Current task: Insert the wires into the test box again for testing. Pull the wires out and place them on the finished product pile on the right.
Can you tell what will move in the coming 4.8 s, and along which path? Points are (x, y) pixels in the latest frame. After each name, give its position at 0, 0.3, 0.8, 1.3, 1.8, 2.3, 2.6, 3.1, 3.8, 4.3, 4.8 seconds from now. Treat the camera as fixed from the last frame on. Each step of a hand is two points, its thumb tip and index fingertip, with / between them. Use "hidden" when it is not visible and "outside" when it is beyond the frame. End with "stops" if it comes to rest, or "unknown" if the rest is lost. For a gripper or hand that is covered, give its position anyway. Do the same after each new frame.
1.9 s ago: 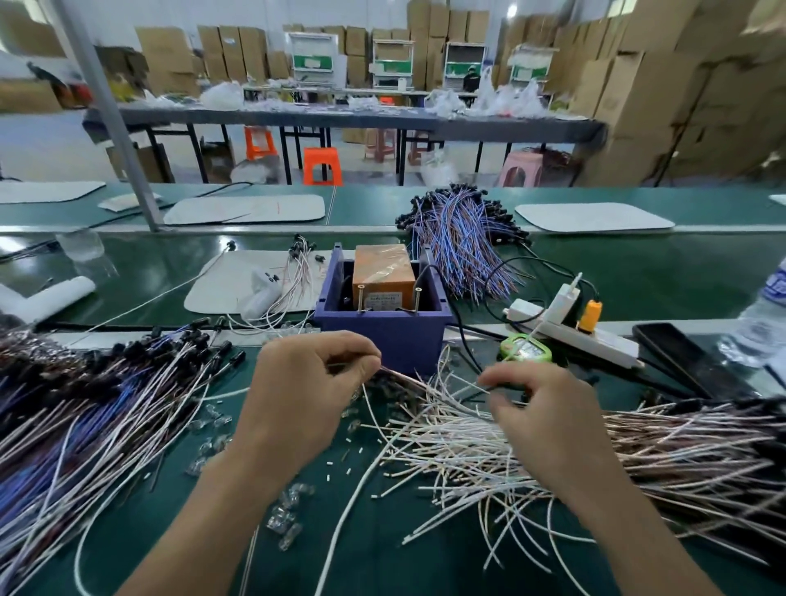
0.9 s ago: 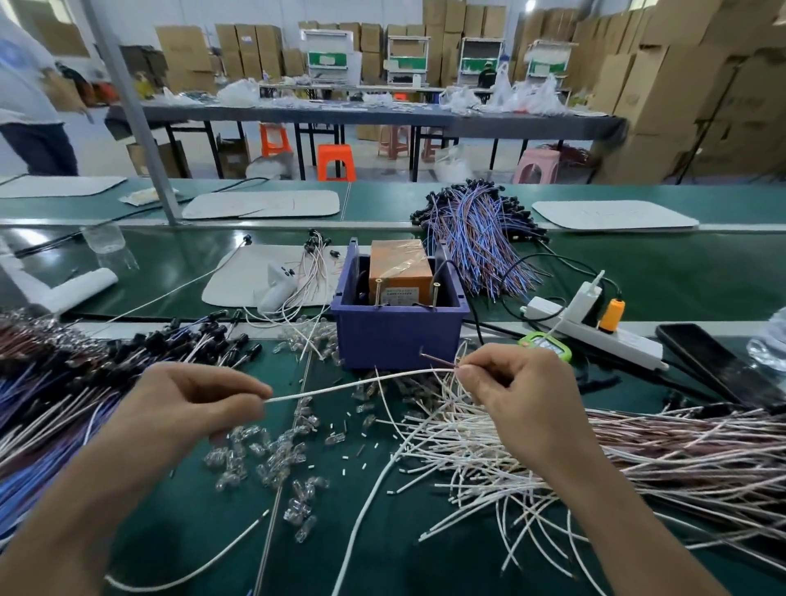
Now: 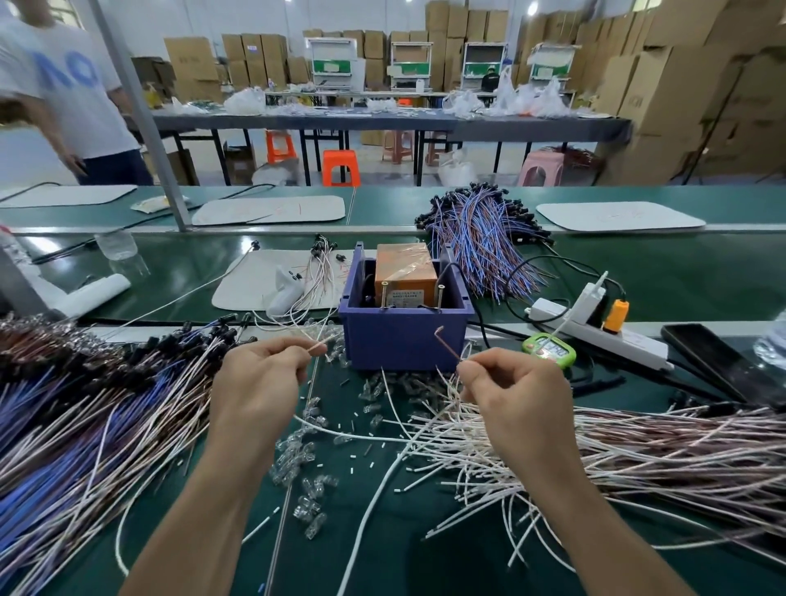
white and brown wire pair with black socket: (399, 440) (404, 435) (415, 424) (411, 427) (410, 416) (407, 423) (426, 408) (426, 395) (535, 392) (598, 415) hidden
left hand: (302, 357)/(324, 343) (335, 335)/(329, 311) (364, 306)/(365, 314) (364, 312)/(364, 318) (365, 313)/(367, 316) (345, 310)/(347, 309) (314, 301)/(323, 304) (441, 397)/(451, 371) (490, 386)/(498, 399) (503, 407)/(517, 412) (422, 402)/(432, 398)
right hand: (461, 364)/(455, 379) (477, 350)/(476, 354) (473, 349)/(473, 354) (478, 340)/(476, 348) (467, 320)/(469, 328) (473, 338)/(478, 347) (447, 405)/(446, 417) (429, 401)/(423, 403) (593, 406)/(578, 394) (709, 435)/(688, 425) (477, 405)/(445, 399)

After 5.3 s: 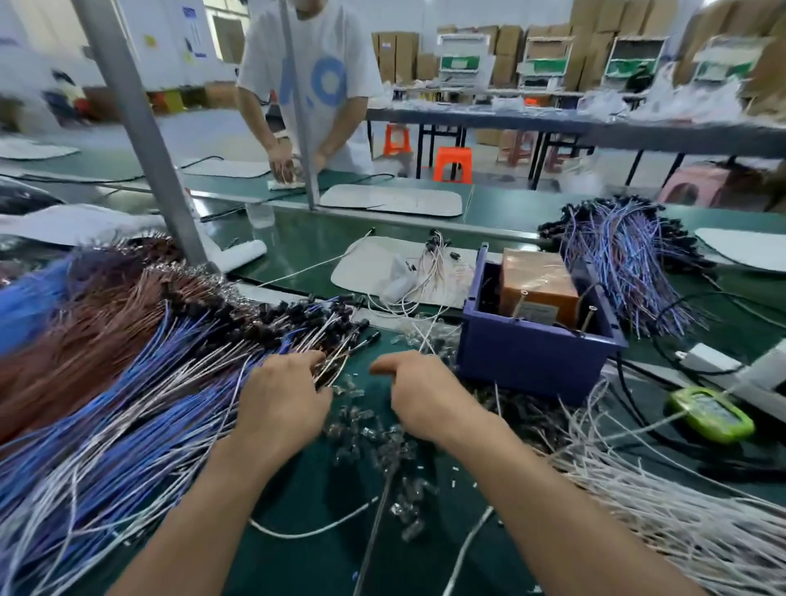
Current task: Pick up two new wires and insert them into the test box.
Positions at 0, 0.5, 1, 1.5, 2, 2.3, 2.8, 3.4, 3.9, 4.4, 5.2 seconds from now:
white and brown wire pair with black socket: hidden (326, 347) (385, 360) (542, 409) (536, 413) (527, 425) (541, 430) (549, 416) (565, 404) (543, 424) (579, 441)
left hand: (330, 382)/(319, 346) (300, 362)/(307, 347) (359, 363)/(370, 364) (502, 409)/(522, 402) (501, 417)/(505, 406) (533, 437)/(527, 450) (526, 418)/(515, 415) (436, 349)/(437, 350) (405, 352)/(413, 340) (469, 358)/(483, 379) (482, 342)/(485, 356)
right hand: (414, 391)/(366, 366) (369, 352)/(351, 348) (422, 345)/(415, 362) (607, 422)/(587, 419) (577, 419)/(576, 412) (568, 424)/(558, 425) (572, 424)/(567, 443) (582, 430)/(579, 450) (600, 418)/(590, 434) (574, 426)/(566, 439) (601, 329)/(612, 343)

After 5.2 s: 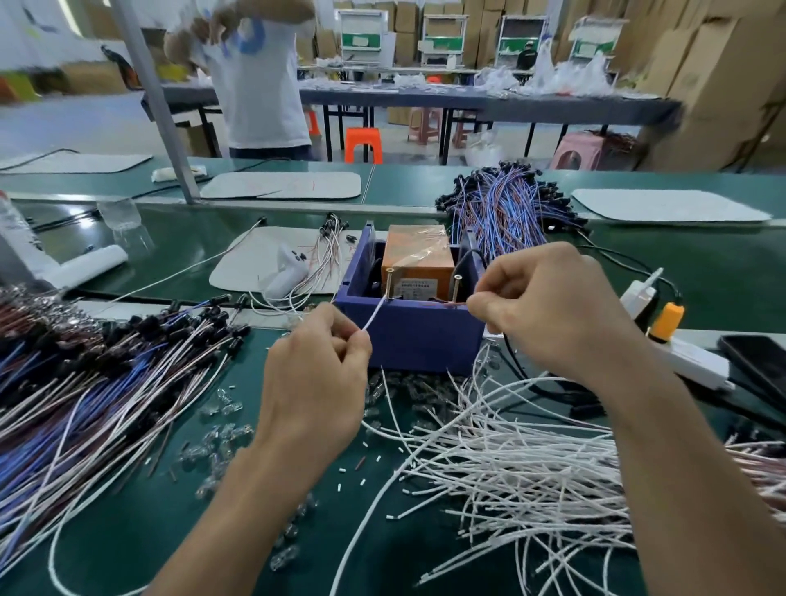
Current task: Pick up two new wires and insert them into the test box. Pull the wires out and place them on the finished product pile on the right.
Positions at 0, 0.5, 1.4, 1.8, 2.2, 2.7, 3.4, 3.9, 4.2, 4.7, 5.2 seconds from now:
white and brown wire pair with black socket: (461, 415) (447, 410) (454, 396) (447, 406) (462, 475) (440, 444) (445, 451) (446, 424) (454, 419) (467, 394) (479, 377)
left hand: (356, 329)/(357, 345) (357, 324)/(357, 346) (350, 319)/(351, 340) (350, 318)/(352, 340) (334, 354)/(335, 360) (226, 435)/(194, 431) (387, 414)/(391, 396) (425, 430)/(429, 411) (397, 415)/(405, 407) (383, 403)/(386, 391) (493, 507)/(479, 465)
right hand: (467, 298)/(477, 312) (485, 309)/(493, 319) (484, 297)/(491, 308) (482, 295)/(489, 306) (599, 439)/(607, 449) outside (507, 476)/(495, 471) (469, 430)/(459, 437) (475, 457)/(479, 451) (507, 408)/(501, 413) (526, 403)/(512, 407)

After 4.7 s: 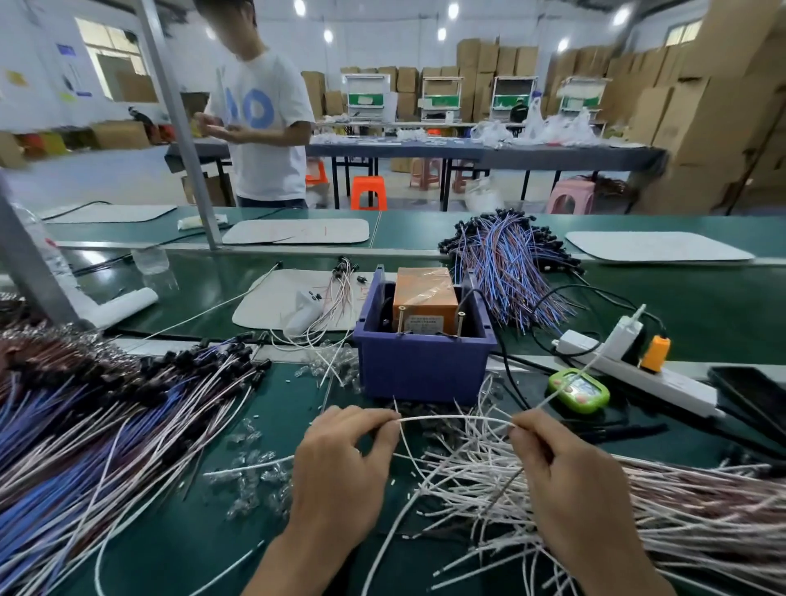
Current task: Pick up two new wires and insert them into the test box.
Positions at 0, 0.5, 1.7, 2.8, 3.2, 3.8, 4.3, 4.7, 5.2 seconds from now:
white and brown wire pair with black socket: (473, 418) (482, 399) (484, 405) (446, 446) stops
left hand: (397, 428)/(399, 417) (499, 520)/(486, 483) (405, 477)/(417, 385) (418, 441)/(420, 415) (398, 421)/(398, 412) (405, 423)/(405, 413) (405, 423)/(403, 412) (408, 418)/(407, 417) (394, 415)/(400, 421)
right hand: (510, 432)/(504, 436) (525, 424)/(514, 428) (534, 434)/(521, 437) (464, 457)/(460, 471) (474, 453)/(463, 450) (486, 449)/(477, 435) (482, 449)/(476, 436) stops

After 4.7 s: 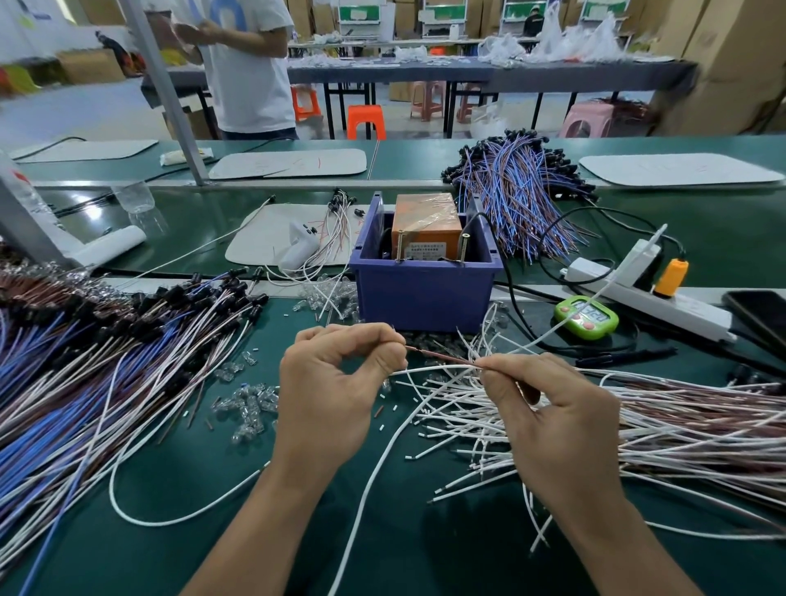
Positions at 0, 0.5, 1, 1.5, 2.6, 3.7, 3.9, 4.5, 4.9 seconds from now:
left hand: (408, 343)/(407, 341) (394, 342)/(400, 347) (385, 334)/(393, 345) (379, 339)/(391, 353) (388, 333)/(398, 334) (354, 330)/(374, 345) (324, 324)/(339, 342) (388, 348)/(388, 323) (396, 342)/(394, 339)
right hand: (484, 368)/(479, 362) (483, 373)/(474, 362) (482, 373)/(472, 364) (475, 378)/(466, 372) (483, 372)/(481, 361) (462, 379)/(457, 369) (474, 373)/(468, 366) (491, 372)/(483, 358) (492, 371)/(483, 359)

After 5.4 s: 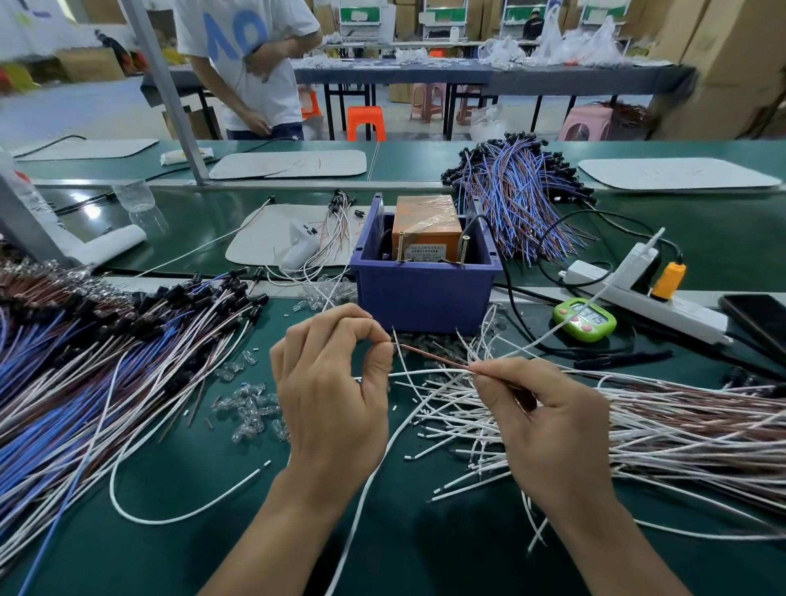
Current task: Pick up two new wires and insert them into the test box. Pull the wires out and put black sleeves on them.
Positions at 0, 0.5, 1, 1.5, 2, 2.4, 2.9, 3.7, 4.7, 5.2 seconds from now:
white and brown wire pair with black socket: (440, 367) (450, 358) (469, 360) (458, 357) (454, 362) (481, 377) (482, 367) (574, 374) (542, 366) (424, 330)
left hand: (383, 336)/(383, 339) (365, 368)/(385, 341) (412, 377)/(395, 386) (342, 324)/(338, 350) (259, 315)/(254, 310) (470, 387)/(471, 363) (434, 355)/(427, 360) (576, 381)/(600, 397) (542, 369)/(574, 395) (438, 337)/(454, 338)
right hand: (479, 378)/(472, 366) (498, 369)/(489, 355) (514, 359)/(512, 350) (516, 356)/(516, 346) (510, 365)/(511, 349) (477, 379)/(476, 372) (537, 375)/(524, 361) (636, 385)/(648, 369) (557, 335)/(565, 315) (438, 304)/(430, 284)

